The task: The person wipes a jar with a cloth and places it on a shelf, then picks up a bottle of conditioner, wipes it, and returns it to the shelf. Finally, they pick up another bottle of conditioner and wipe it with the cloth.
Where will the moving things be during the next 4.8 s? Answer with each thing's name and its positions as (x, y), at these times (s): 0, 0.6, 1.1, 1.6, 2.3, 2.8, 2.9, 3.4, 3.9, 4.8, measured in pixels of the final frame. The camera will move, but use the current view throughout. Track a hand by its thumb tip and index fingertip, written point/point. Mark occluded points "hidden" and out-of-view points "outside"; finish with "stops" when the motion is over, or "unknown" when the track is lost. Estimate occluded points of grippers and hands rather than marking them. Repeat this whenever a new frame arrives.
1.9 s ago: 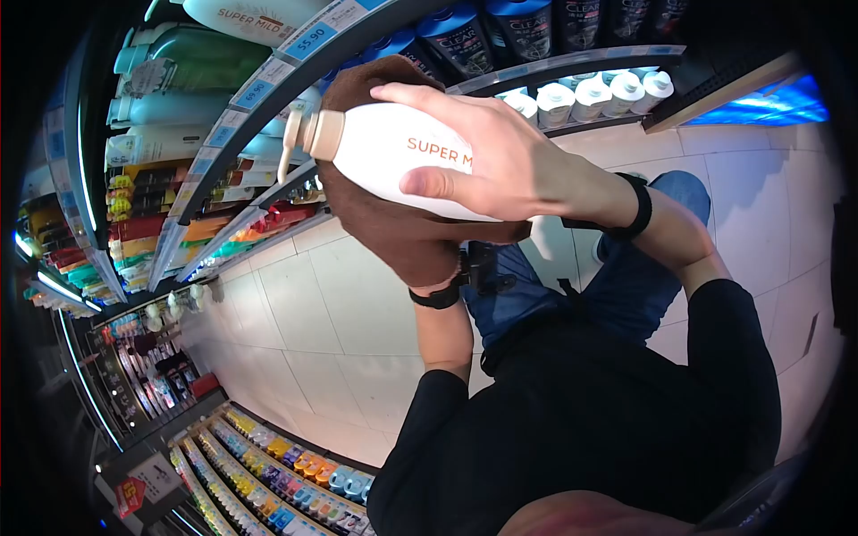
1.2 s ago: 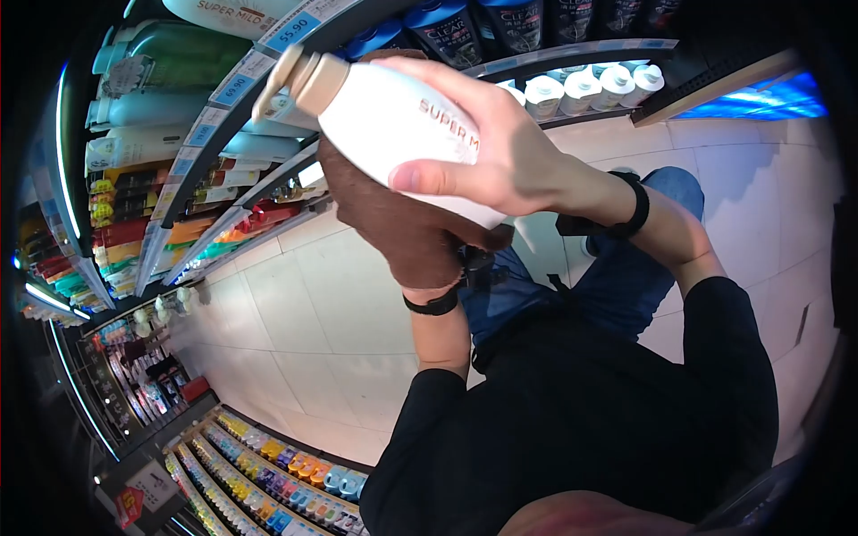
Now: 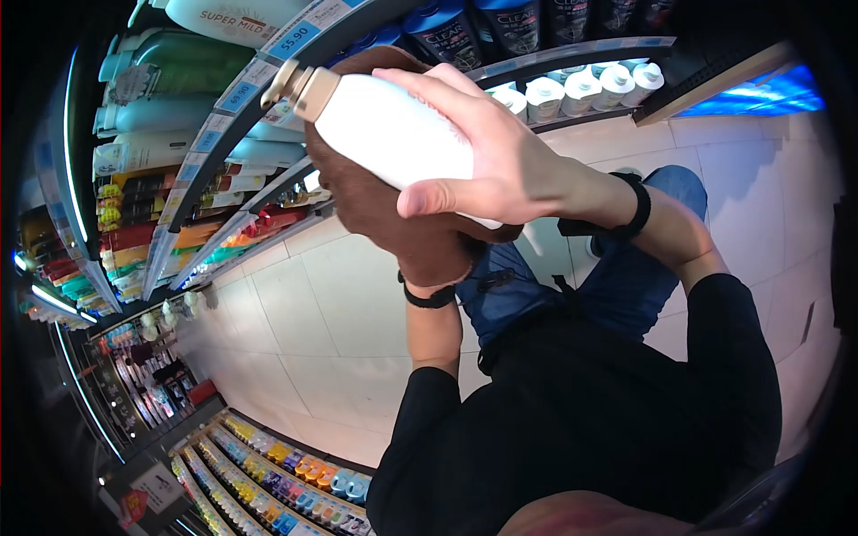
brown cloth: (395, 208) (356, 197) (456, 210) (447, 215) (360, 210) (372, 204) (387, 211) (461, 253) (401, 246) (429, 224)
white Super Mild bottle with beige pump: (399, 141) (401, 160) (434, 96) (412, 94) (388, 156) (407, 157) (408, 149) (392, 116) (379, 158) (412, 111)
left hand: (413, 106)/(352, 99) (418, 121)/(397, 73) (519, 146)/(424, 105) (531, 165)/(419, 117) (399, 128)/(357, 113) (422, 119)/(402, 105) (410, 117)/(405, 108) (536, 220)/(426, 153) (455, 154)/(371, 163) (506, 156)/(386, 114)
right hand: (404, 218)/(389, 78) (411, 214)/(388, 106) (418, 111)/(410, 71) (434, 63)/(393, 78) (403, 233)/(387, 96) (412, 207)/(397, 134) (406, 175)/(400, 129) (431, 58)/(376, 83) (419, 268)/(392, 109) (421, 155)/(402, 86)

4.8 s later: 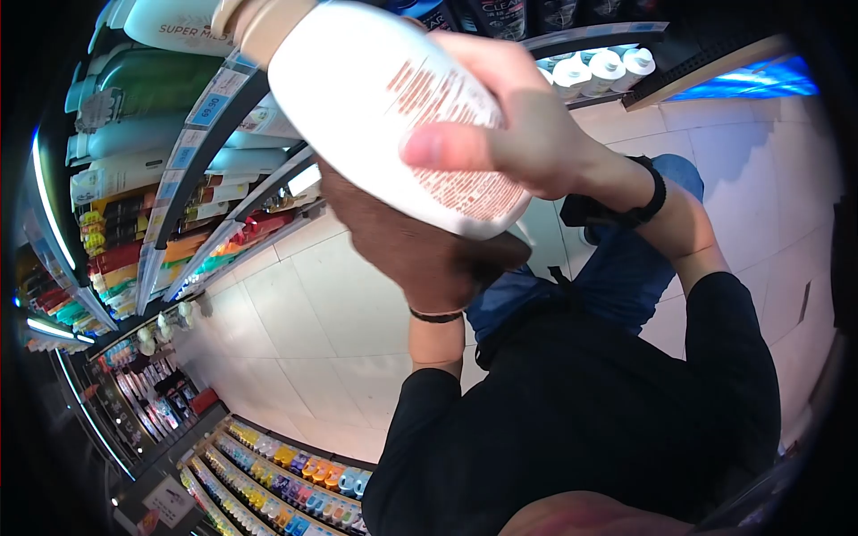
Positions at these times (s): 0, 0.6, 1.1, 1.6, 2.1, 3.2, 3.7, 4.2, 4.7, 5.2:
brown cloth: (416, 241) (444, 203) (332, 220) (403, 240) (437, 217) (413, 224) (455, 225) (462, 213) (446, 226) (447, 224)
white Super Mild bottle with beige pump: (389, 118) (424, 73) (373, 172) (388, 131) (416, 92) (432, 115) (499, 94) outside hidden outside
left hand: (497, 161)/(361, 122) (536, 119)/(389, 70) (421, 190)/(355, 149) (387, 114)/(359, 68) (524, 207)/(443, 109) (466, 174)/(402, 138) (516, 191)/(444, 152) (507, 178)/(494, 173) (512, 226)/(477, 197) (498, 195)/(472, 182)
right hand: (401, 171)/(378, 89) (465, 120)/(425, 32) (424, 247)/(378, 107) (424, 237)/(390, 56) (428, 168)/(403, 45) unknown

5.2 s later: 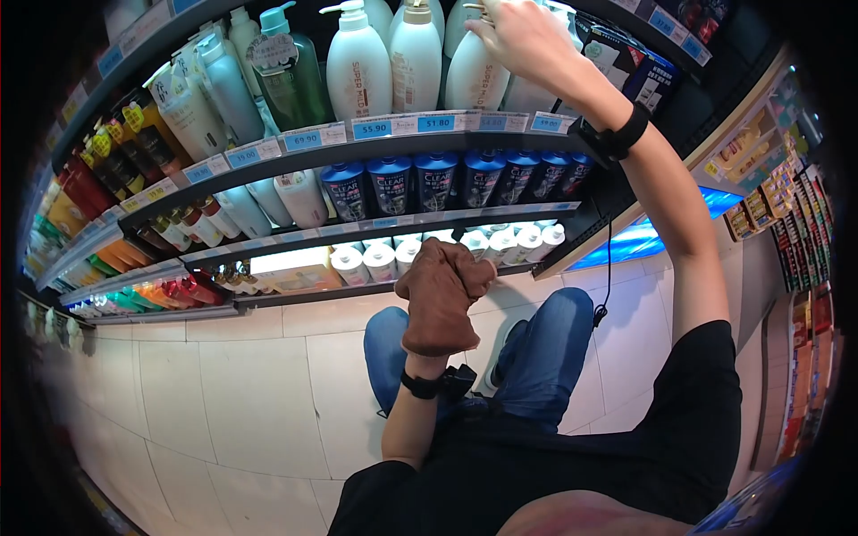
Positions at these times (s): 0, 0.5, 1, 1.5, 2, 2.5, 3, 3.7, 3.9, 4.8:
brown cloth: (441, 296) (442, 296) (437, 300) (418, 304) (414, 305) (410, 308) (410, 309) (403, 310) (403, 314) (395, 316)
white Super Mild bottle with beige pump: (459, 27) (459, 27) (459, 27) (459, 27) (459, 27) (459, 27) (432, 12) (445, 20) (448, 24) (442, 21)
left hand: (478, 281)/(468, 267) (482, 267)/(467, 263) (477, 273)/(460, 270) (423, 261)/(432, 274) (448, 277)/(441, 276) (429, 275)/(422, 277) (448, 286)/(428, 275) (424, 284)/(419, 279) (420, 287)/(417, 284) (425, 296)/(411, 285)
right hand: (482, 23)/(495, 8) (471, 17)/(490, 6) (482, 1)/outside outside outside outside (474, 3)/outside (477, 5)/outside (480, 10)/(488, 5) (476, 12)/(488, 9)

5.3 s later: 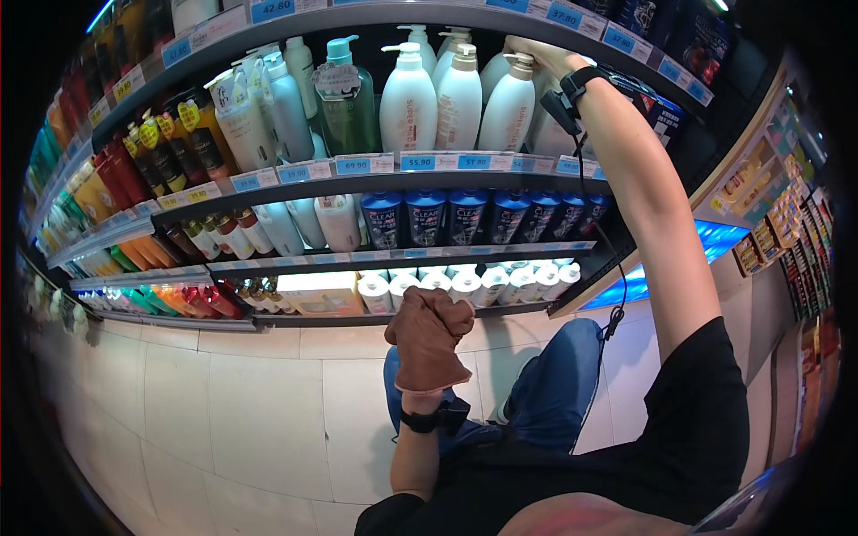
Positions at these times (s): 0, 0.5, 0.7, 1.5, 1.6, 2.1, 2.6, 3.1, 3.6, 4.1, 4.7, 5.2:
brown cloth: (428, 338) (430, 334) (432, 330) (446, 338) (444, 339) (445, 340) (462, 311) (480, 302) (501, 294) (546, 351) (561, 346) (540, 311)
white Super Mild bottle with beige pump: (495, 71) (498, 61) (499, 59) (513, 47) (514, 48) (533, 60) (548, 70) (570, 125) (562, 334) (599, 364) (600, 346) (579, 297)
left hand: (431, 296)/(437, 309) (435, 291)/(443, 309) (449, 292)/(452, 295) (454, 296)/(471, 307) (451, 295)/(465, 304) (461, 310)/(470, 316) (494, 292)/(486, 288) (506, 317)/(513, 294) (534, 336)/(537, 309) (577, 379)/(576, 331) (591, 362)/(594, 318) (582, 319)/(571, 284)
right hand: (515, 59)/(526, 59) (509, 38)/(521, 43) (510, 35)/(521, 41) (533, 54)/(542, 64) (532, 57)/(541, 67) (547, 80)/(551, 91) (559, 96)/(560, 109) (596, 185)/(596, 189) (620, 349)/(627, 356) (616, 359)/(642, 339) (636, 355)/(637, 341) (591, 293)/(595, 271)

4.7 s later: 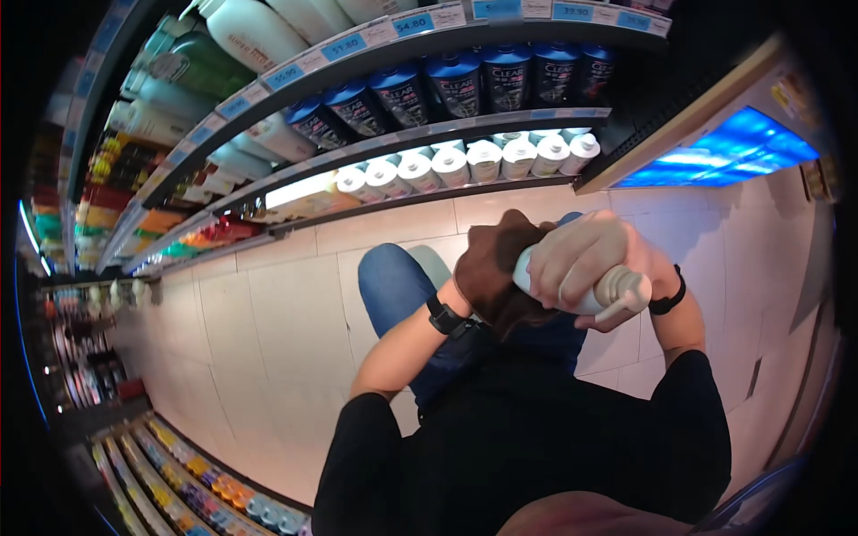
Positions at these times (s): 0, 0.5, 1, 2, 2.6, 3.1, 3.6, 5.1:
brown cloth: (497, 269) (474, 218) (425, 211) (422, 211) (431, 216) (423, 189) (422, 198) (437, 213)
white Super Mild bottle with beige pump: (563, 276) (540, 188) (460, 179) (468, 166) (448, 171) (468, 180) (481, 185) (461, 181)
left hand: (547, 297)/(553, 234) (541, 230)/(526, 178) (484, 233)/(471, 171) (461, 202)/(455, 174) (484, 215)/(482, 172) (477, 191)/(472, 159) (478, 214)/(477, 167) (487, 233)/(474, 187)
right hand: (581, 325)/(577, 309) (547, 198)/(558, 163) (477, 198)/(470, 164) (498, 149)/(513, 137) (478, 194)/(484, 147) (476, 189)/(501, 152) (509, 155)/(504, 133) (475, 175)/(470, 141)

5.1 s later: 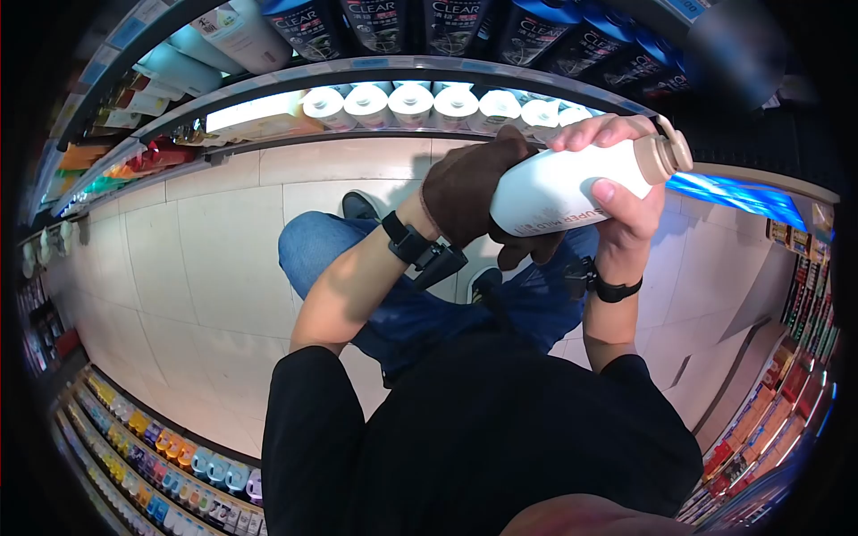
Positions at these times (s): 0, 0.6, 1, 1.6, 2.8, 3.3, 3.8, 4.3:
brown cloth: (472, 188) (472, 195) (479, 182) (489, 177) (481, 152) (512, 183) (493, 172) (482, 182)
white Super Mild bottle with beige pump: (570, 186) (579, 192) (576, 160) (576, 163) (526, 202) (591, 172) (576, 162) (535, 125)
left hand: (535, 232)/(531, 168) (538, 224)/(557, 169) (548, 203)/(538, 133) (536, 171)/(539, 141) (542, 162)/(550, 133) (555, 188)/(558, 162) (565, 182)/(535, 120) (555, 190)/(543, 114)
right hand: (597, 191)/(599, 138) (660, 221)/(661, 171) (632, 188)/(650, 154) (566, 184)/(602, 118) (539, 186)/(517, 173) (638, 168)/(599, 133) (616, 185)/(623, 132) (500, 161)/(589, 106)

